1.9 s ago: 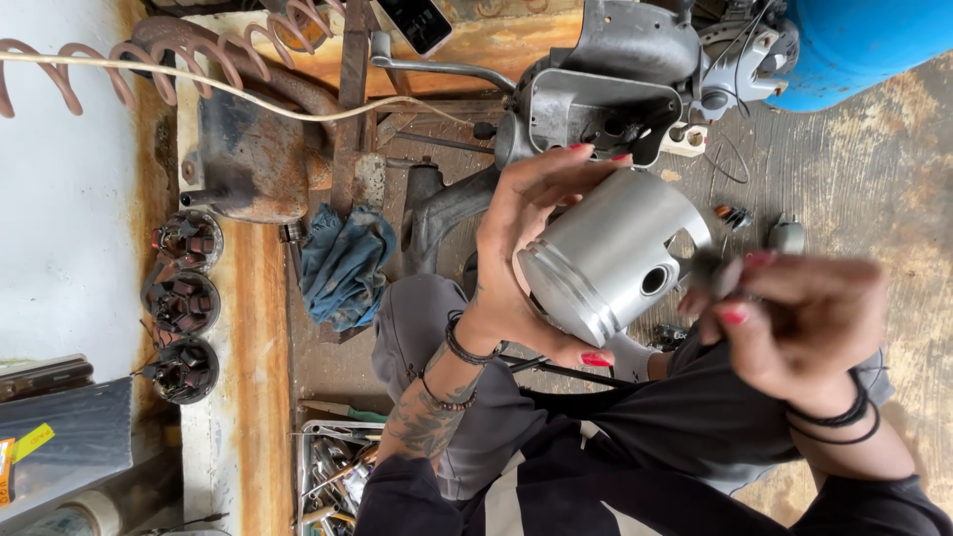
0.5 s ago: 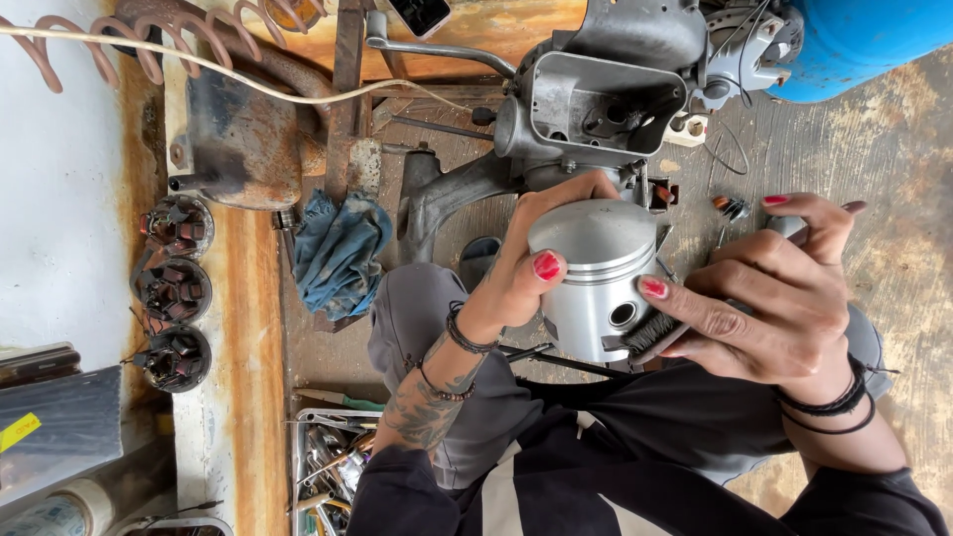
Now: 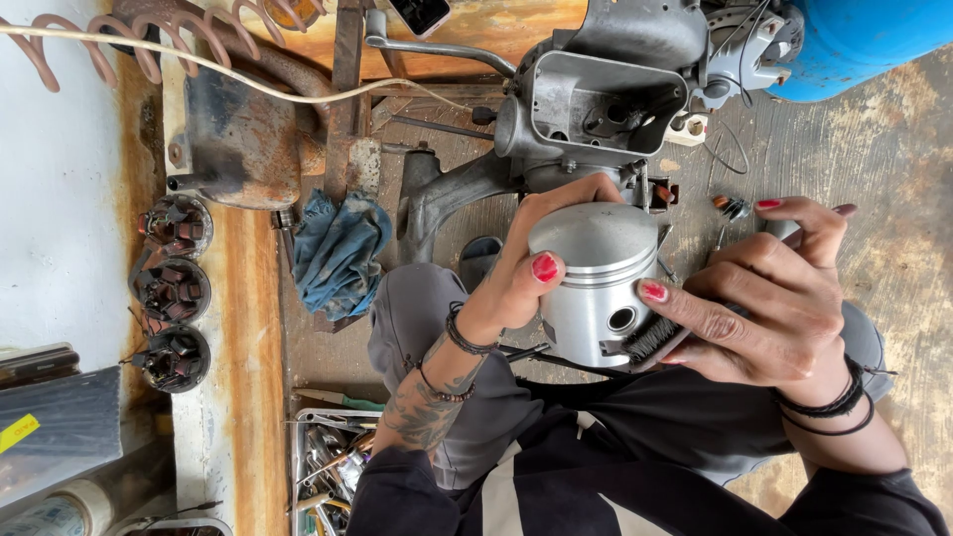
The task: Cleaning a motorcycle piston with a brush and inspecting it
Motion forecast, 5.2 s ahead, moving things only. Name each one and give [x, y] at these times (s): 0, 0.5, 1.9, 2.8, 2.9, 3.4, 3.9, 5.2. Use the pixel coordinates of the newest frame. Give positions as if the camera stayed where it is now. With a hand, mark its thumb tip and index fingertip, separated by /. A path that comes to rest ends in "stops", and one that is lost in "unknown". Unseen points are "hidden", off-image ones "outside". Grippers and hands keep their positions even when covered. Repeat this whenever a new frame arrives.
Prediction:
silver motorcycle piston: [596, 281] [605, 302] [643, 366] [619, 335] [627, 282] [608, 272] [587, 279] [595, 283]
wire brush with pink handle: [692, 320] [869, 315] [793, 351] [840, 288] [795, 262] [762, 223] [723, 249] [708, 273]
left hand: [558, 257]/[616, 240] [561, 335]/[668, 226] [650, 451]/[716, 240] [608, 434]/[625, 254] [580, 369]/[627, 209] [665, 315]/[613, 206] [623, 288]/[580, 213] [636, 298]/[596, 227]
right hand: [663, 357]/[644, 284] [797, 357]/[747, 243] [722, 289]/[738, 239] [730, 334]/[811, 231] [717, 336]/[785, 213] [733, 262]/[786, 182] [661, 269]/[688, 254] [638, 310]/[674, 296]

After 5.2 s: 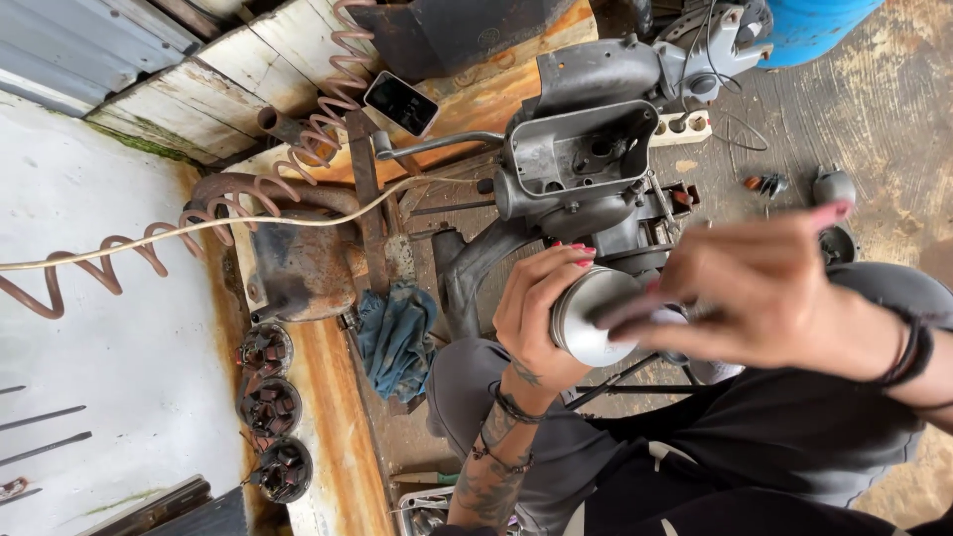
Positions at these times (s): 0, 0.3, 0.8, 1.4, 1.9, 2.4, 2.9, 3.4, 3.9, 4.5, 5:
silver motorcycle piston: [596, 316] [584, 311] [569, 316] [611, 334] [612, 345] [620, 341] [562, 290] [494, 249] [397, 267] [412, 260] [414, 263]
wire brush with pink handle: [692, 280] [685, 297] [706, 281] [720, 305] [733, 319] [735, 301] [659, 297] [531, 234] [445, 249] [454, 237] [457, 243]
blue rag: [395, 339] [395, 339] [395, 339] [395, 339] [395, 339] [395, 339] [395, 339] [395, 339] [383, 324] [369, 340] [368, 338]
left hand: [636, 319]/[581, 267] [627, 346]/[571, 261] [626, 336]/[549, 264] [631, 328]/[601, 286] [617, 329]/[585, 302] [622, 347]/[587, 313] [609, 327]/[495, 242] [517, 323]/[422, 251] [424, 334]/[416, 329] [378, 363]/[378, 363] [388, 359]/[386, 360]
right hand: [638, 330]/[673, 308] [639, 362]/[669, 326] [675, 307]/[687, 259] [651, 326]/[627, 287] [652, 338]/[628, 298] [655, 309]/[636, 290] [612, 362]/[585, 218] [509, 285]/[500, 208] [411, 291]/[406, 238] [436, 279]/[429, 227] [449, 279]/[417, 222]

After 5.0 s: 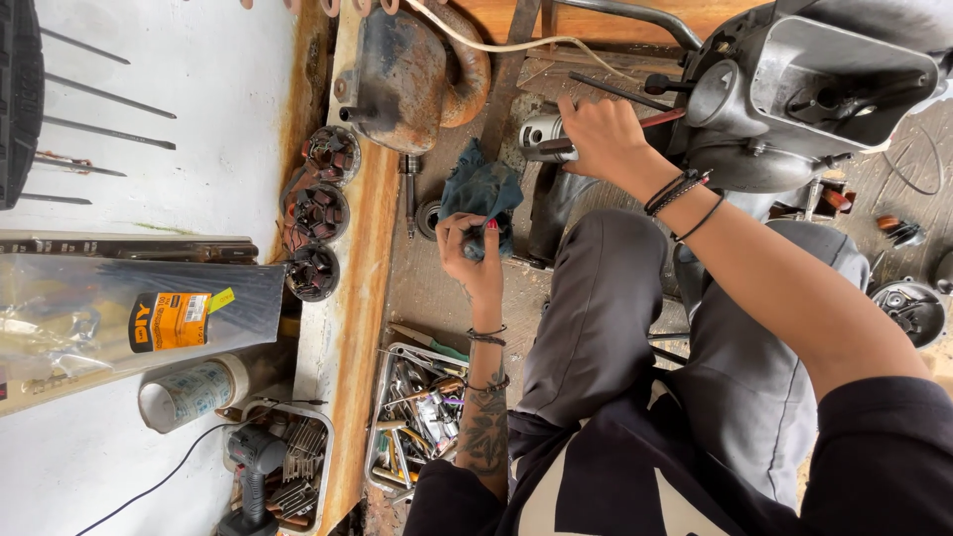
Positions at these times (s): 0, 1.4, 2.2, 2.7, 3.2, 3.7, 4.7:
wire brush with pink handle: [596, 137] [527, 159] [526, 172] [528, 173] [517, 167] [517, 170] [545, 127]
blue rag: [479, 191] [455, 198] [455, 198] [455, 198] [455, 198] [455, 198] [472, 203]
left hand: [489, 221]/[484, 222] [488, 202]/[492, 191] [495, 195]/[491, 192] [494, 196]/[491, 191] [486, 194]/[481, 190] [484, 190]/[485, 191] [460, 191]/[456, 185]
right hand: [565, 172]/[567, 94] [498, 168]/[527, 185] [489, 176]/[511, 190] [489, 180]/[512, 191] [481, 174]/[507, 190] [481, 172]/[507, 193] [503, 156]/[510, 158]

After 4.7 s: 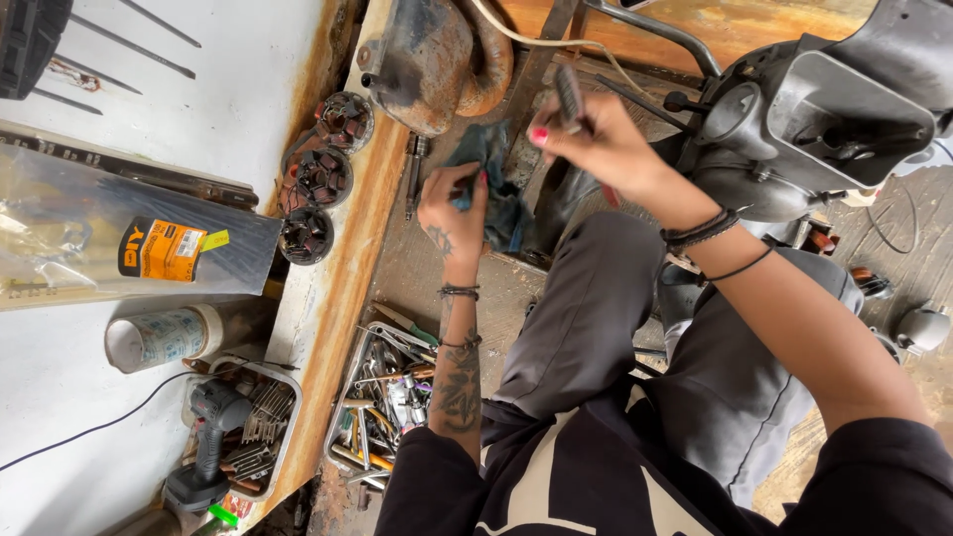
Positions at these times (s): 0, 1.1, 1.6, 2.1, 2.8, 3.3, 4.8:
silver motorcycle piston: hidden [593, 83] [878, 136] [812, 175] [877, 168] [861, 160] [857, 172]
wire brush with pink handle: [578, 119] outside outside outside outside outside outside
left hand: [478, 173]/[476, 166] [579, 86]/[557, 59] [920, 85]/[893, 100] [857, 101]/[848, 137] outside [920, 104]/[929, 88] [919, 106]/[935, 108]
right hand: [532, 140]/[539, 144] outside outside [894, 176]/[938, 172] outside outside outside

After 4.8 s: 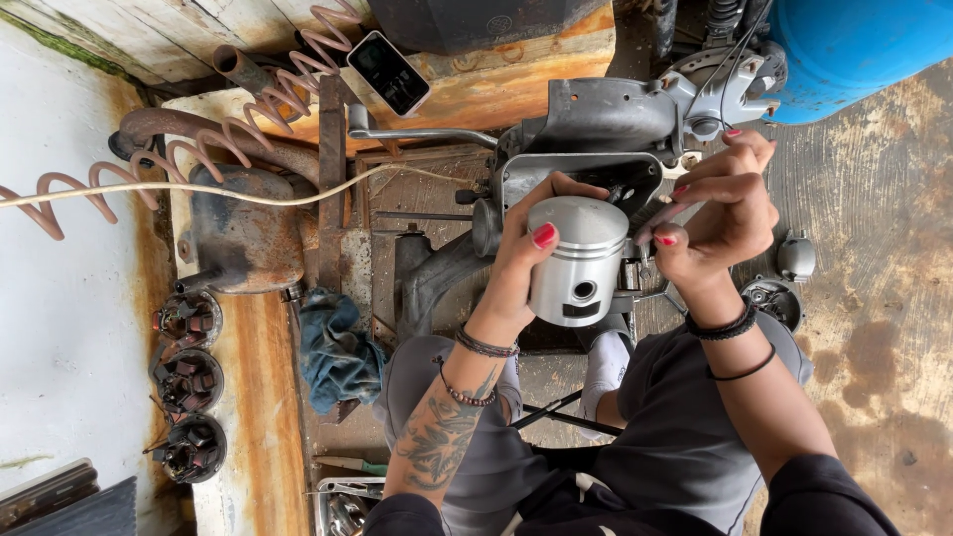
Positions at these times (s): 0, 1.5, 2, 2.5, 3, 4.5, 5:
silver motorcycle piston: [575, 259] [580, 247] [586, 253] [583, 257] [579, 256] [581, 261] [555, 220]
wire brush with pink handle: [673, 208] [656, 237] [660, 239] [666, 233] [660, 235] [659, 273] [649, 241]
left hand: [550, 231]/[593, 195] [592, 238]/[576, 192] [598, 250]/[582, 198] [592, 248]/[583, 201] [590, 247]/[576, 199] [577, 221]/[606, 198] [502, 160]/[602, 157]
right hand: [652, 236]/[677, 200] [645, 269]/[669, 223] [665, 272]/[670, 224] [671, 260]/[676, 216] [659, 265]/[675, 218] [641, 297]/[662, 260] [641, 258]/[669, 237]

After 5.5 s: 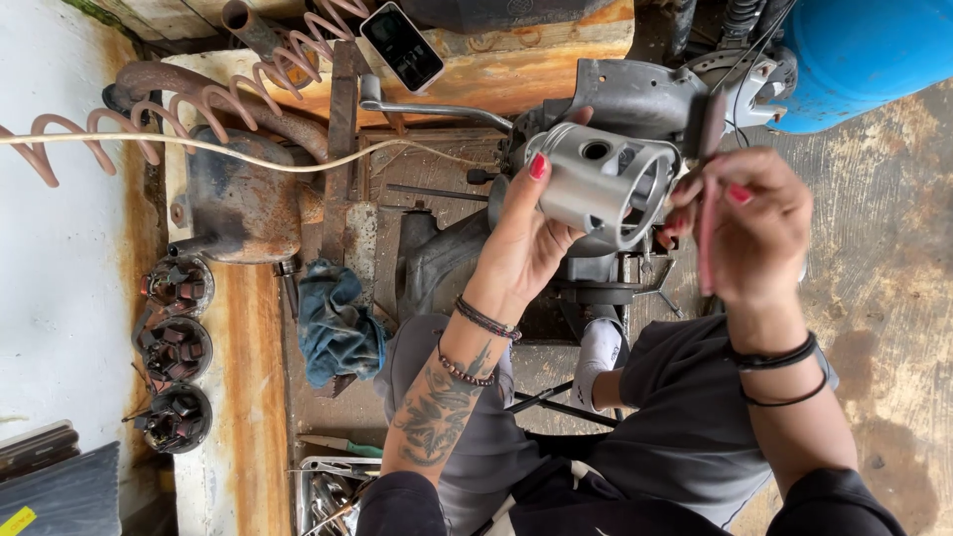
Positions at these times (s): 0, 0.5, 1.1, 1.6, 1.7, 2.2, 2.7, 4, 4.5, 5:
silver motorcycle piston: [603, 185] [611, 154] [641, 216] [651, 242] [652, 235] [639, 234] [639, 233] outside outside outside
wire brush with pink handle: [710, 191] [787, 166] [744, 259] [801, 221] [788, 245] [781, 240] [749, 284] outside outside outside
left hand: [543, 167]/[579, 143] [548, 152]/[625, 135] [617, 288]/[643, 147] [631, 321]/[664, 156] [636, 314]/[659, 144] [625, 326]/[629, 139] [621, 318]/[642, 150] outside/[657, 482] outside/[678, 527] outside
right hand: [730, 186]/[716, 179] [799, 174]/[789, 155] [749, 259]/[726, 258] [817, 221]/[803, 223] [789, 245]/[775, 250] [806, 249]/[786, 244] [754, 305]/[732, 295] outside outside outside

